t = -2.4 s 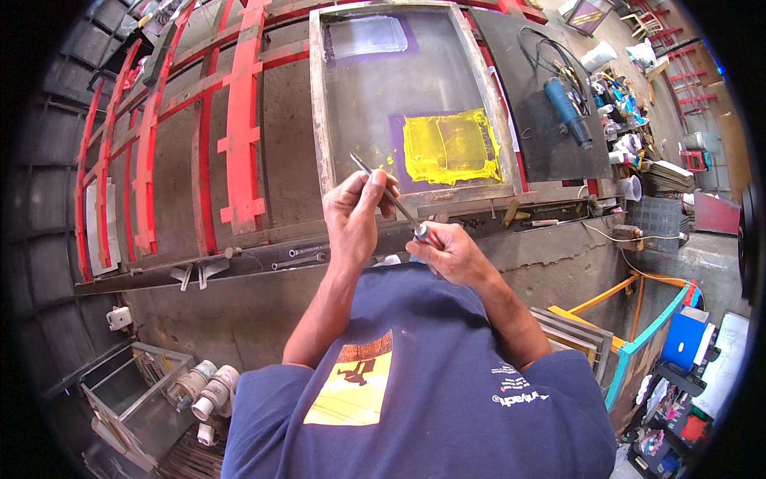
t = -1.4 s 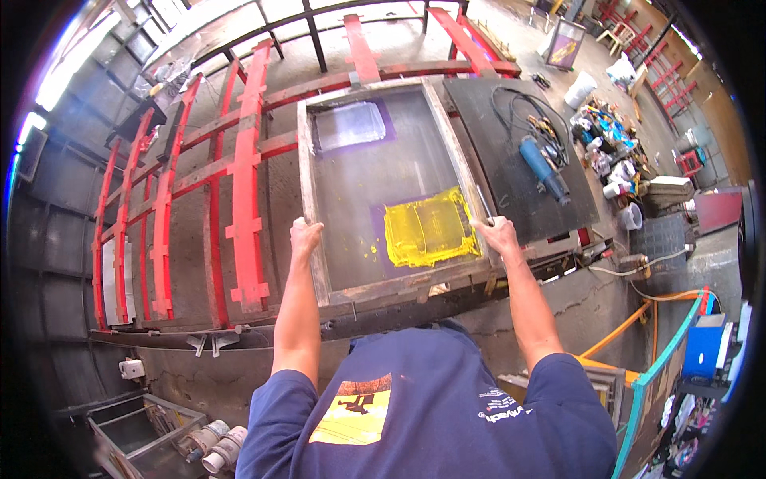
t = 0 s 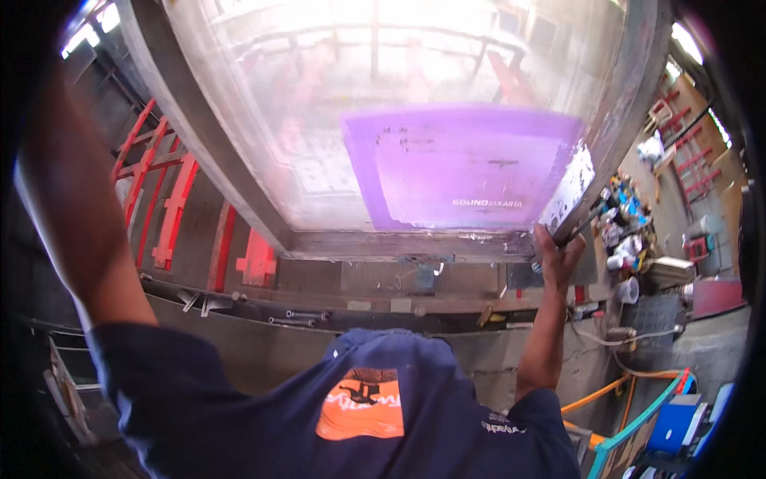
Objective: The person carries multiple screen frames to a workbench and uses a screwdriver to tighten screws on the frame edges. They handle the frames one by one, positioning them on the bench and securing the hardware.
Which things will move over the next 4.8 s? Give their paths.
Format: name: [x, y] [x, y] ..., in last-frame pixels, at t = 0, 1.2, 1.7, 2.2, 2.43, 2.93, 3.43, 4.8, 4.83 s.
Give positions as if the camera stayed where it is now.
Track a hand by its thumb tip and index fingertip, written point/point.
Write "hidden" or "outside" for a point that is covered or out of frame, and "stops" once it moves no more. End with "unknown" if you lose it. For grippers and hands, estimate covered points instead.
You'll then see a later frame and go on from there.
wooden screen-printing frame with yellow and white patches: [401, 84] [426, 202] [428, 207] [419, 204] stops
red and white handled screwdriver: [563, 239] [518, 294] [513, 334] [545, 344] [475, 304] [363, 297] [457, 333] [506, 315] [505, 314]
yellow-stained metal bracket: [487, 316] [487, 316] [501, 312] [523, 321] [429, 305] [274, 285] [216, 303] stops
right hand: [543, 228]/[549, 221] [501, 270]/[509, 282] [498, 314]/[501, 309] [539, 322]/[543, 325] [462, 281]/[468, 284] [347, 265]/[348, 275] [456, 326]/[455, 306] [504, 322]/[495, 302] [503, 321]/[494, 302]

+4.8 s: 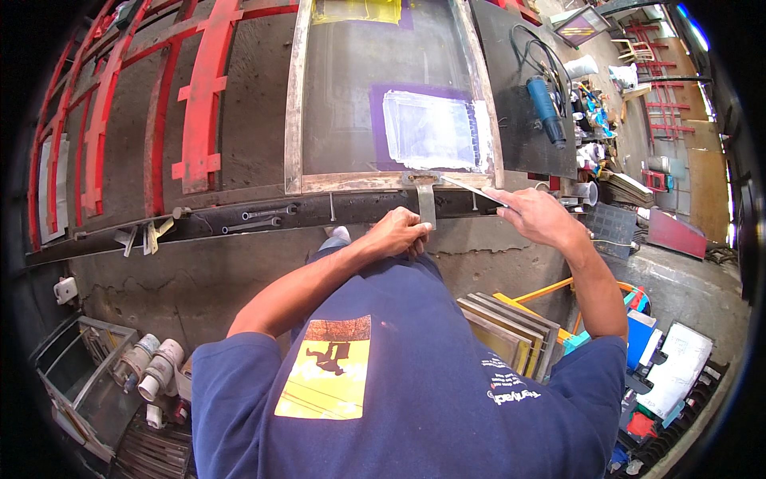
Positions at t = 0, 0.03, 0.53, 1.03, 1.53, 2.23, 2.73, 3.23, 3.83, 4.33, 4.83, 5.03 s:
red and white handled screwdriver: [505, 205] [505, 204] [497, 196] [482, 162] [478, 162] [482, 154] [494, 158] [484, 150] [491, 152] [476, 142] [491, 150] [483, 143]
left hand: [431, 226]/[421, 243] [431, 226]/[421, 243] [423, 191]/[413, 190] [413, 157]/[405, 159] [473, 166]/[471, 148] [494, 170]/[480, 157] [491, 168]/[484, 153] [483, 162]/[481, 136] [490, 166]/[486, 143] [469, 149]/[466, 133] [492, 156]/[478, 139] [484, 145]/[474, 128]
right hand: [504, 213]/[492, 189] [503, 212]/[491, 188] [500, 209]/[487, 188] [504, 159]/[499, 141] [490, 152]/[501, 138] [491, 154]/[497, 130] [506, 167]/[504, 138] [492, 144]/[493, 122] [500, 158]/[500, 132] [493, 150]/[493, 129] [506, 155]/[505, 130] [498, 145]/[502, 124]

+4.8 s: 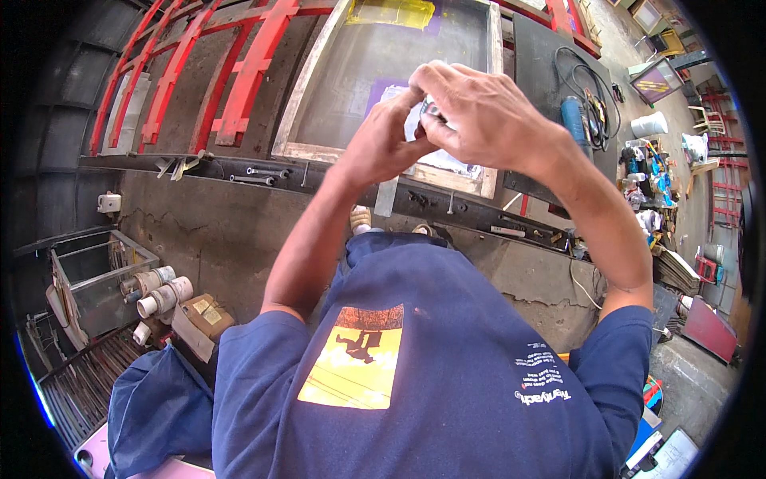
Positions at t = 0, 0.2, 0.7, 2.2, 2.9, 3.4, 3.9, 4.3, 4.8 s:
red and white handled screwdriver: [424, 120] [422, 116] [431, 125] [459, 213] [465, 163] [428, 130] [406, 126] [398, 133] [392, 131]
left hand: [439, 134]/[425, 115] [434, 123]/[425, 106] [436, 137]/[431, 120] [372, 233]/[372, 225] [364, 171]/[369, 154] [410, 152]/[413, 145] [397, 149]/[400, 144] [393, 151]/[399, 147] [385, 152]/[393, 139]
right hand: [414, 113]/[430, 94] [424, 111]/[439, 94] [435, 115]/[442, 95] [498, 204]/[494, 199] [501, 161]/[498, 156] [434, 107]/[441, 107] [392, 107]/[405, 105] [368, 126]/[395, 105] [364, 128]/[407, 102]

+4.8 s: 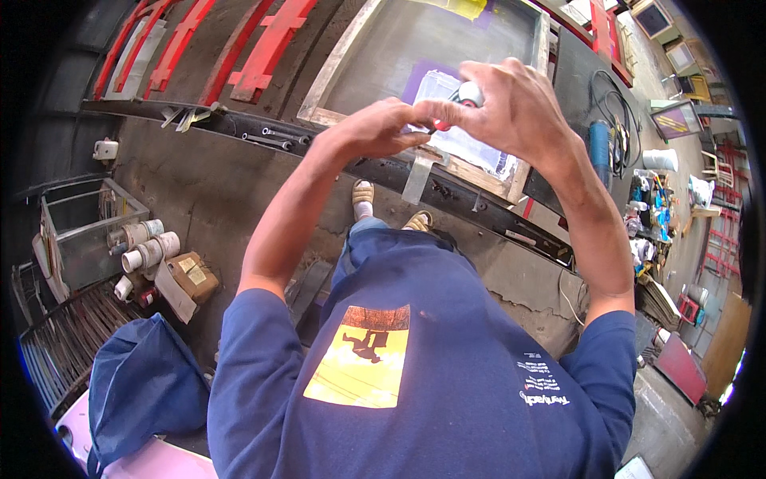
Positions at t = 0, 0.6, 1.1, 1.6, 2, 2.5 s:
red and white handled screwdriver: [445, 119] [430, 103] [428, 95] [432, 109] [432, 110] [443, 107]
left hand: [427, 137]/[437, 125] [424, 116]/[430, 93] [441, 106]/[430, 94] [440, 127]/[441, 96] [441, 124]/[433, 103] [455, 125]/[450, 93]
right hand: [430, 111]/[474, 95] [421, 106]/[436, 80] [419, 99]/[432, 71] [436, 111]/[441, 79] [427, 113]/[444, 85] [439, 112]/[453, 79]

